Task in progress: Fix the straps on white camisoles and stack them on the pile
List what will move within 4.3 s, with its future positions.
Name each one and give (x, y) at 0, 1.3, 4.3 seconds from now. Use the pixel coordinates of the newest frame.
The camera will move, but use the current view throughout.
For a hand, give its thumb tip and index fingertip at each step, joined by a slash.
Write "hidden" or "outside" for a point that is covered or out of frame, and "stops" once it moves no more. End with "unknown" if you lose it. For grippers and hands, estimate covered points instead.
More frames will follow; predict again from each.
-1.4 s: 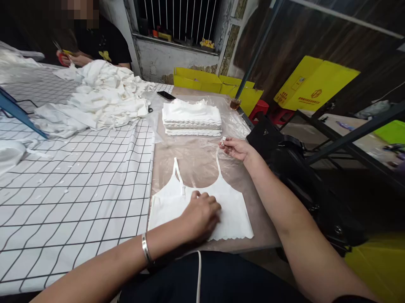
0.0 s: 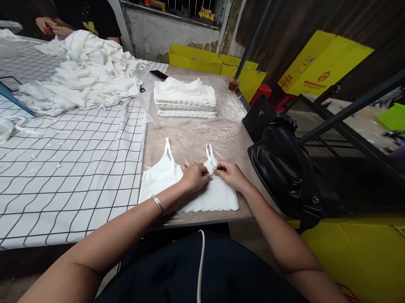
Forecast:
white camisole: (190, 192) (190, 188) (180, 88)
left hand: (211, 178)/(207, 179) (182, 191)/(180, 182) (136, 207)/(145, 202)
right hand: (214, 172)/(214, 173) (218, 141)/(226, 141) (196, 172)/(205, 166)

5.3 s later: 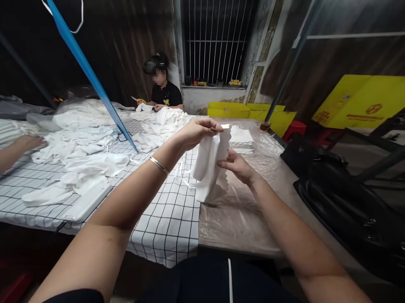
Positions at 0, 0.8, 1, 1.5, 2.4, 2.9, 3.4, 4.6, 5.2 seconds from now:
white camisole: (211, 164) (240, 133) (246, 144) (247, 221) (249, 225) (249, 224) (240, 223) (246, 226) (245, 229)
left hand: (217, 136)/(219, 130) (216, 105)/(215, 108) (214, 145)/(216, 147) (199, 233)/(209, 235) (222, 169)/(222, 170) (227, 151)/(230, 149) (237, 174)/(244, 172) (232, 211)/(229, 213) (229, 210)/(227, 215)
right hand: (218, 164)/(217, 151) (288, 132)/(291, 132) (296, 164)/(298, 162) (300, 247)/(301, 244) (215, 212)/(217, 214) (220, 198)/(222, 202) (237, 185)/(231, 188) (231, 200)/(233, 202) (232, 207)/(235, 209)

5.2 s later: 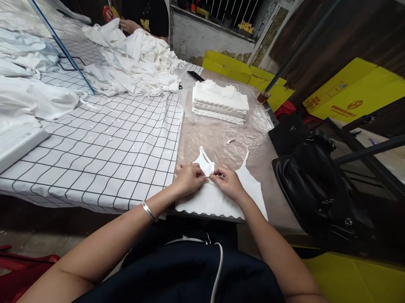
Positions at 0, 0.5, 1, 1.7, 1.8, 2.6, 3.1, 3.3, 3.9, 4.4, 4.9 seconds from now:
white camisole: (218, 196) (218, 197) (218, 197) (219, 195) (216, 193) (209, 199) (204, 196) (208, 195) (215, 199) stops
left hand: (206, 178)/(203, 182) (206, 178)/(201, 184) (206, 179)/(202, 179) (210, 206)/(213, 189) (209, 226)/(215, 200) (245, 159)/(238, 160) (230, 139)/(228, 137) (237, 141)/(235, 142) (248, 172)/(238, 180) (258, 164)/(252, 167) (236, 192)/(232, 189)
right hand: (210, 176)/(213, 178) (206, 174)/(210, 177) (208, 174)/(213, 172) (190, 160)/(195, 158) (193, 149)/(197, 147) (236, 198)/(239, 207) (236, 201)/(238, 208) (250, 189)/(242, 193) (248, 179)/(242, 181) (246, 176)/(245, 178) (248, 178)/(247, 179)

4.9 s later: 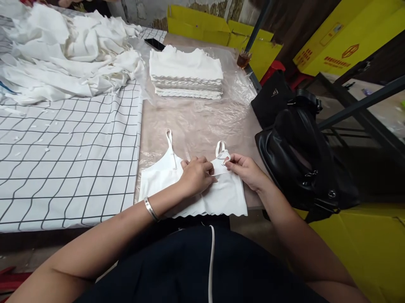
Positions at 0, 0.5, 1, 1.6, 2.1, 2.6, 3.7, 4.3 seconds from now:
white camisole: (195, 192) (194, 192) (193, 188) (195, 192) (189, 78) (191, 58) (187, 64) (187, 64)
white camisole: hidden hidden hidden hidden hidden hidden outside (162, 153)
left hand: (216, 179)/(211, 177) (215, 179)/(210, 179) (212, 188)/(211, 181) (148, 203)/(138, 208) (123, 55)/(110, 41) (162, 59)/(155, 53) unknown
right hand: (223, 164)/(224, 164) (219, 173)/(221, 176) (215, 164)/(217, 161) (234, 189)/(248, 193) (244, 54)/(254, 59) (214, 64)/(224, 61) (223, 140)/(233, 133) (202, 143)/(215, 140)

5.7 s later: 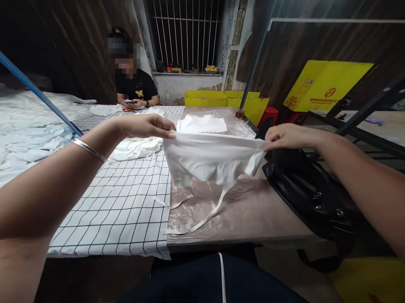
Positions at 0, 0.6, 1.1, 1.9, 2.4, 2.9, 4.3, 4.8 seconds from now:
white camisole: (212, 158) (214, 191) (213, 201) (213, 214) (213, 217) (210, 210) (206, 215) (207, 217)
left hand: (173, 128)/(170, 128) (182, 199)/(186, 193) (168, 215)/(169, 223) (196, 207)/(192, 205) (184, 214)/(184, 203) (185, 171)/(180, 173) (200, 155)/(205, 153) (194, 209)/(191, 204)
right hand: (261, 152)/(269, 150) (250, 189)/(251, 188) (259, 215)/(257, 205) (243, 217)/(243, 214) unknown

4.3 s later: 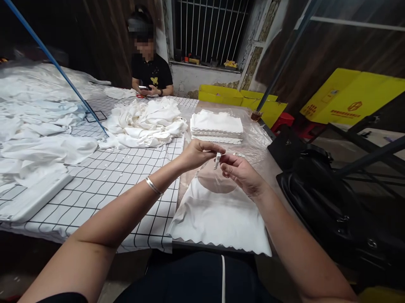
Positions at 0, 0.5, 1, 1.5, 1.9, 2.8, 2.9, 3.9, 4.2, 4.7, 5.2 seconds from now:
white camisole: (220, 219) (216, 219) (214, 222) (214, 224) (215, 224) (212, 222) (211, 221) (213, 216) (211, 214) stops
left hand: (219, 154)/(225, 152) (201, 208)/(198, 202) (201, 207)/(197, 203) (201, 201)/(199, 205) (201, 202)/(198, 205) (181, 211)/(183, 209) (180, 213)/(182, 209) (181, 247)/(184, 209) (176, 254)/(185, 218) (246, 262)/(255, 233) (234, 239)/(251, 232)
right hand: (219, 164)/(218, 162) (217, 173)/(221, 174) (207, 191)/(213, 194) (206, 200)/(210, 202) (205, 199)/(210, 202) (202, 168)/(206, 163) (202, 167)/(204, 162) (235, 205)/(240, 207) (238, 226)/(232, 209) (230, 171)/(238, 170) (247, 132)/(249, 138)

